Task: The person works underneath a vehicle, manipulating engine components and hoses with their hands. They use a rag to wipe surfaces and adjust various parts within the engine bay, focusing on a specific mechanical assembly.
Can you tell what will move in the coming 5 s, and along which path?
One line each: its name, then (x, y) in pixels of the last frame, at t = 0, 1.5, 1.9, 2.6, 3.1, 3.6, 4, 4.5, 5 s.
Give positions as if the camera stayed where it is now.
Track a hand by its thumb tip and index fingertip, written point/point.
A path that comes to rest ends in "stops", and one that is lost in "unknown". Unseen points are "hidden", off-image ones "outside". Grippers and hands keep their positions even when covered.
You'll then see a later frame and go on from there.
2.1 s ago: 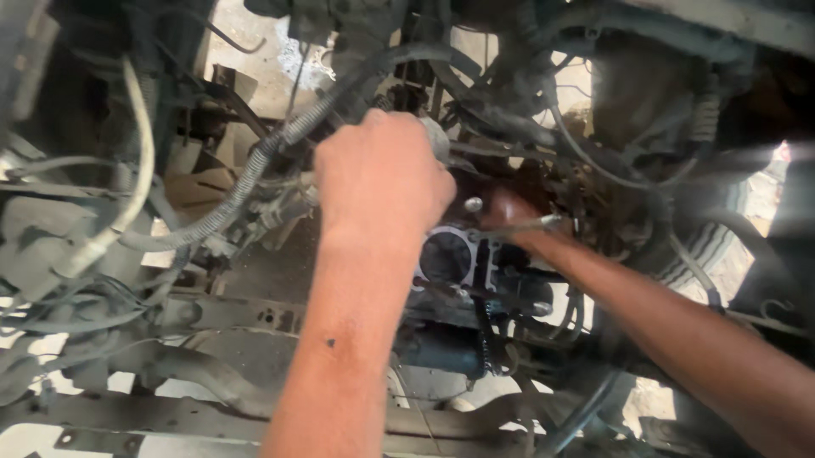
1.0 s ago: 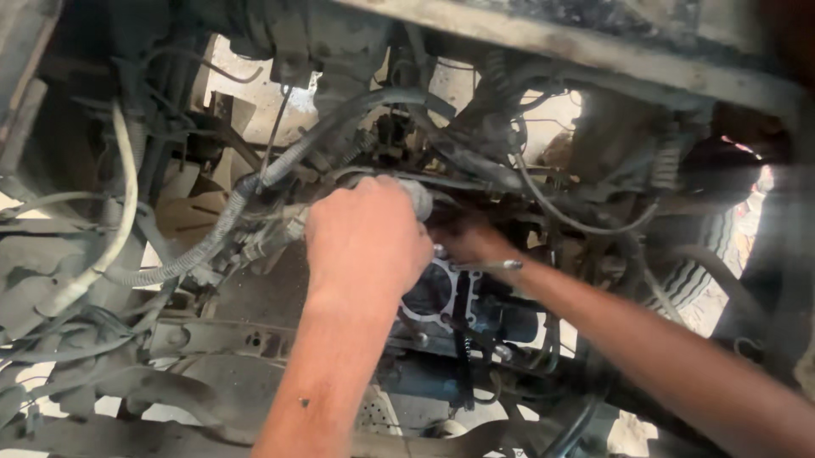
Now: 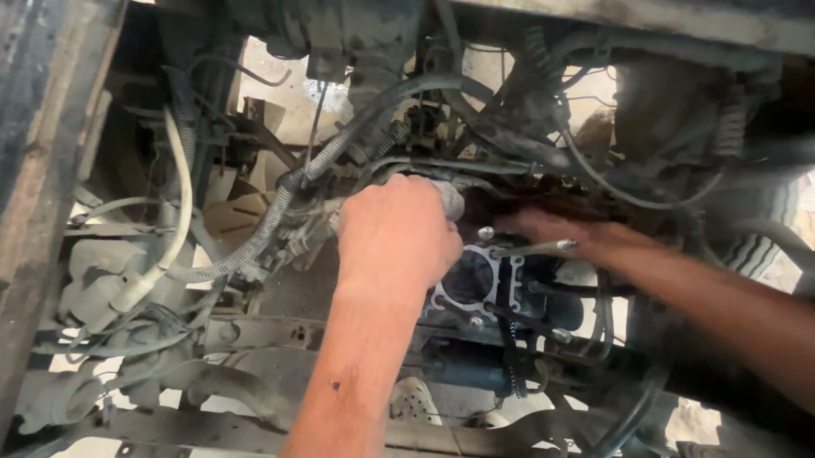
grey rag: (448, 201) (447, 203) (426, 189) (334, 170) (531, 261) (585, 270) (473, 304) (579, 282) (688, 259)
small flat metal scraper blade: hidden hidden hidden hidden hidden hidden (596, 257) (630, 208) (657, 198)
left hand: (444, 227)/(423, 217) (437, 228)/(415, 217) (422, 217)/(412, 209) (346, 206)/(302, 177) (553, 301)/(517, 215) (608, 214)/(544, 245) (401, 111)/(415, 147) (484, 122)/(450, 101) outside/(778, 177)
right hand: (513, 248)/(494, 223) (482, 241)/(476, 230) (497, 235)/(495, 226) (486, 233)/(499, 234) (500, 294)/(479, 274) (546, 321)/(545, 317) (634, 288)/(609, 260) (640, 238)/(632, 206) (597, 308)/(597, 227)

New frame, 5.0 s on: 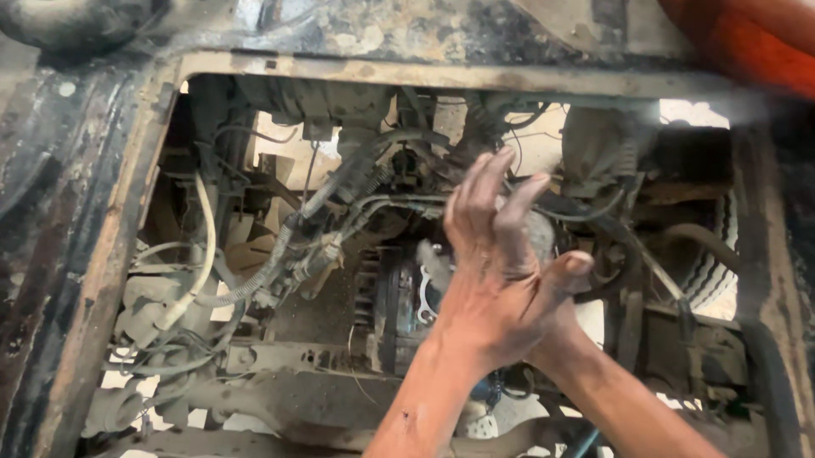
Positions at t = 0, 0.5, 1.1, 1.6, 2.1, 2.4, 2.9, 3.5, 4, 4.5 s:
grey rag: (535, 237) (509, 258) (615, 208) hidden hidden hidden hidden hidden hidden hidden
small flat metal scraper blade: (532, 200) (550, 192) hidden hidden hidden hidden hidden hidden hidden hidden
dark metal wrench: hidden hidden hidden hidden (383, 175) (401, 197) (418, 194) (424, 221) (417, 210) (413, 207)
left hand: (583, 258)/(534, 177) (143, 184)/(37, 174) (372, 153)/(320, 111) (382, 172)/(346, 129) (430, 194)/(392, 163) (408, 190)/(405, 184) (447, 219)/(393, 166) (358, 231)/(345, 225) (383, 249)/(365, 249) (390, 250)/(375, 248)
right hand: (479, 276)/(478, 222) (552, 206)/(539, 227) (625, 184)/(613, 200) (650, 204)/(648, 200) (547, 221)/(540, 197) (407, 243)/(398, 174) (407, 138)/(414, 164) (381, 191)/(398, 224) (401, 158)/(415, 198) (384, 163)/(409, 194)

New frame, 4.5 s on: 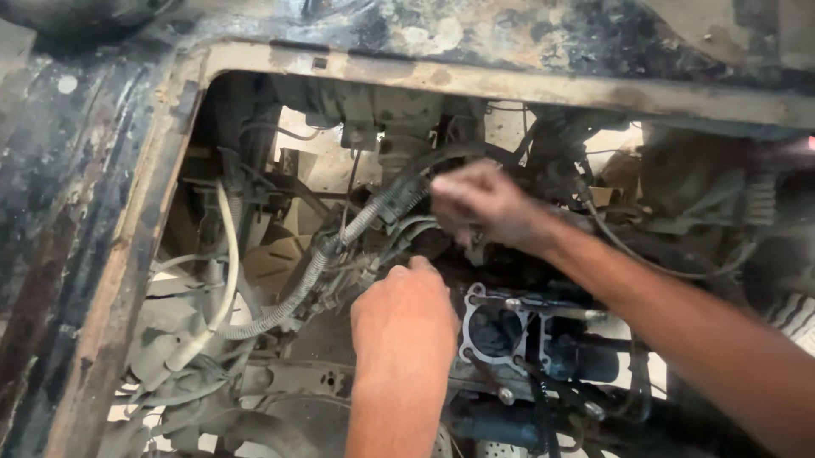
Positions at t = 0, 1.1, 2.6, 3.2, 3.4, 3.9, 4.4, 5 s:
dark metal wrench: (472, 239) (452, 253) (438, 244) (439, 241) (444, 242) (434, 211) (438, 241) (456, 255)
left hand: (440, 289)/(419, 283) (441, 302)/(420, 288) (426, 293)/(425, 296) (427, 294)/(425, 301) (430, 302)/(421, 303) (433, 298)/(425, 302) (429, 296)/(422, 296) (432, 306)/(427, 306)
right hand: (439, 181)/(467, 221) (408, 223)/(444, 241) (416, 213)/(429, 239) (401, 204)/(424, 228) (414, 191)/(424, 222) (433, 144)/(435, 179) (399, 200)/(422, 223) (435, 230)/(432, 214)

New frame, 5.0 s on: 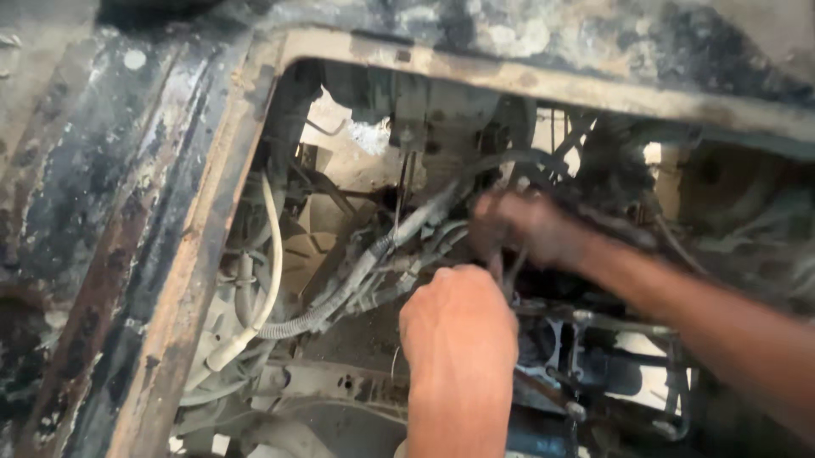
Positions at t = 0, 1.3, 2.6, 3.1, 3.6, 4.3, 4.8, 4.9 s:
dark metal wrench: (502, 257) (506, 232) hidden (484, 234) (484, 237) (524, 247) (504, 236) (524, 256)
left hand: (482, 308)/(473, 308) (473, 295)/(468, 300) (471, 292)/(464, 294) (465, 283)/(463, 292) (465, 284)/(464, 296) (450, 274)/(447, 284) (475, 304)/(476, 314) (479, 300)/(477, 308)
right hand: (484, 229)/(476, 213) (518, 170)/(507, 199) (452, 233)/(453, 242) (452, 198)/(461, 217) (465, 185)/(469, 213) (490, 195)/(482, 209) (486, 193)/(496, 216) (481, 213)/(488, 227)

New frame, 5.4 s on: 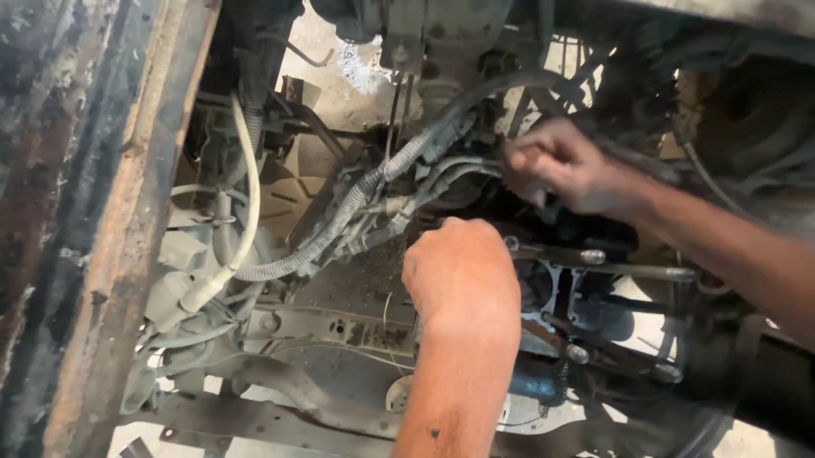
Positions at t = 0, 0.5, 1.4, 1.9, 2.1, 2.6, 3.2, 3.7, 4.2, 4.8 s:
dark metal wrench: (540, 201) (518, 215) (525, 223) (535, 223) (535, 195) (527, 225) (516, 237) (550, 226) (552, 207) (538, 226)
left hand: (474, 256)/(474, 267) (474, 252)/(475, 265) (480, 242)/(477, 256) (475, 243)/(475, 256) (485, 237)/(478, 235) (488, 237)/(483, 225) (494, 231)/(482, 213) (476, 247)/(477, 257) stops
right hand: (517, 174)/(535, 193) (501, 190)/(514, 202) (498, 191)/(511, 208) (510, 186)/(514, 205) (518, 162)/(509, 183) (512, 196)/(533, 215) (490, 213)/(506, 228) (523, 177)/(541, 203) (531, 178)/(553, 205) (517, 191)/(528, 211)

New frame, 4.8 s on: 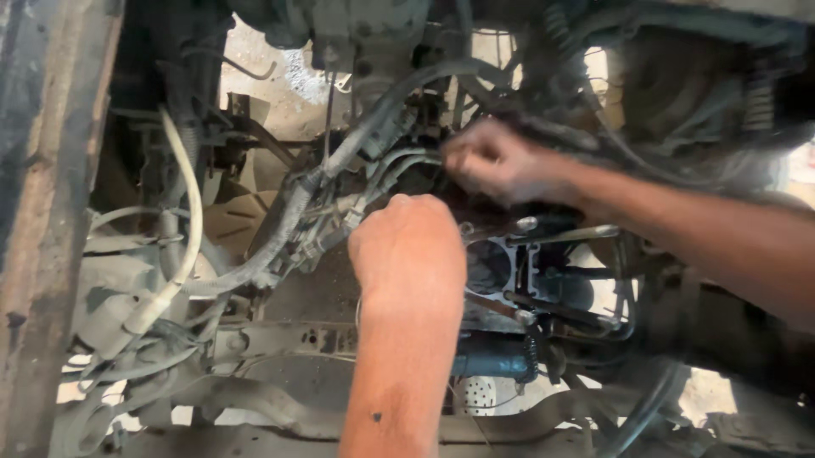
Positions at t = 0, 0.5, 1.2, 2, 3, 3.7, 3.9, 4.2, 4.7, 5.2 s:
dark metal wrench: (484, 197) (477, 204) (466, 195) (486, 203) (455, 209) (435, 188) (440, 183) (428, 166) (440, 184) (426, 163)
left hand: (429, 225)/(428, 235) (427, 225)/(430, 236) (430, 223)/(433, 234) (426, 226)/(430, 237) (427, 223)/(428, 234) (426, 227)/(426, 235) (422, 225)/(425, 235) (421, 224)/(425, 233) (423, 218)/(425, 231) (400, 223)/(412, 235)
right hand: (458, 167)/(472, 184) (458, 167)/(475, 189) (444, 165)/(446, 175) (456, 167)/(479, 186) (423, 166)/(422, 174) (400, 169)/(413, 179) (407, 172)/(423, 182) (412, 140)/(432, 166) (415, 161)/(420, 178) (392, 133)/(410, 168)

